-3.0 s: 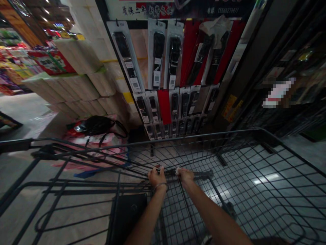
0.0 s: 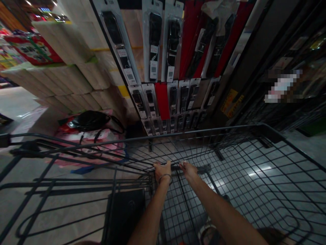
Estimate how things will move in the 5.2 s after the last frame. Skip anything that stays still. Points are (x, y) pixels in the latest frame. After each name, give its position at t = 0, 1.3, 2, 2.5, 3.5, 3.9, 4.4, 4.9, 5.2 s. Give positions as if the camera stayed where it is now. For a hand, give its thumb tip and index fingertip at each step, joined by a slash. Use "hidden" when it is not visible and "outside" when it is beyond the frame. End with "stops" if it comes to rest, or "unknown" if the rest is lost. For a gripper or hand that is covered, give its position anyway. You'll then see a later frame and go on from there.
crumpled white wipe: (181, 164) (183, 162) (193, 162) (191, 161) (188, 163) (191, 161) stops
left hand: (167, 161)/(159, 163) (167, 161)/(160, 163) (179, 165)/(172, 159) (172, 157)/(173, 158) (171, 159)/(175, 160) stops
right hand: (179, 160)/(185, 162) (183, 160)/(186, 160) (193, 163)/(194, 161) (189, 159)/(193, 159) (187, 160)/(191, 160) (191, 161)/(193, 159) (190, 160)/(195, 160) (193, 162)/(196, 160) (191, 162)/(195, 162)

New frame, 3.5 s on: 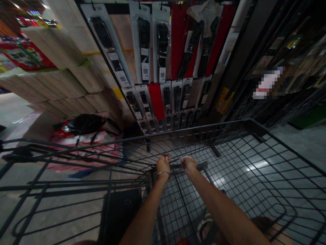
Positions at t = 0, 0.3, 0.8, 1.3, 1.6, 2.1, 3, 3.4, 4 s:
crumpled white wipe: (183, 161) (186, 158) (188, 159) (187, 159) (187, 160) (186, 158) (193, 157) (194, 157) (198, 156)
right hand: (182, 158)/(186, 157) (185, 158)/(188, 157) (185, 157)/(190, 157) (188, 159)/(190, 157) (186, 160)/(190, 159) (186, 157)/(189, 157) (193, 156)/(195, 155) (193, 155)/(197, 155) (197, 154)/(200, 153)

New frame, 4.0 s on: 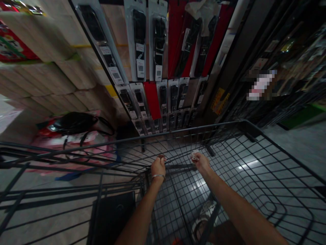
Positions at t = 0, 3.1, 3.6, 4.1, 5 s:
crumpled white wipe: (194, 157) hidden (184, 157) (183, 160) (175, 161)
left hand: (162, 159)/(166, 160) (162, 158)/(167, 160) (163, 159)/(167, 160) (162, 159)/(166, 160) (158, 171)/(160, 164)

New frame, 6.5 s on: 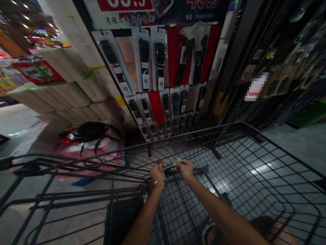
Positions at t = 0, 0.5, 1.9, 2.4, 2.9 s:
crumpled white wipe: (178, 162) (172, 164) (169, 164) hidden hidden
right hand: (175, 163)/(178, 165) (170, 162)/(175, 164) (169, 164)/(171, 164) unknown

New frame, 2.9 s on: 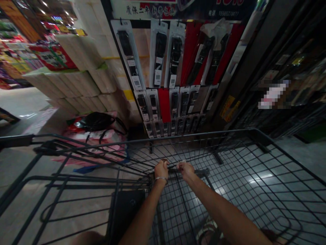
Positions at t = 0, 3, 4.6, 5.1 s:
crumpled white wipe: hidden (202, 157) (207, 155) (209, 150)
left hand: (165, 162)/(168, 163) (179, 155)/(178, 159) stops

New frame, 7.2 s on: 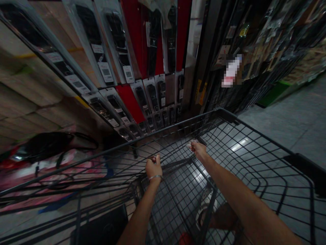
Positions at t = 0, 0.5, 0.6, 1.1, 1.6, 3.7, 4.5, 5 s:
crumpled white wipe: (192, 144) (193, 142) (193, 141) (194, 140) (196, 140) (202, 131) (197, 127) (171, 183)
left hand: (157, 155)/(155, 161) (157, 155)/(155, 161) (157, 155)/(155, 161) (157, 156)/(155, 162) (157, 155)/(155, 161) (157, 155)/(155, 160) (160, 181)/(162, 178) unknown

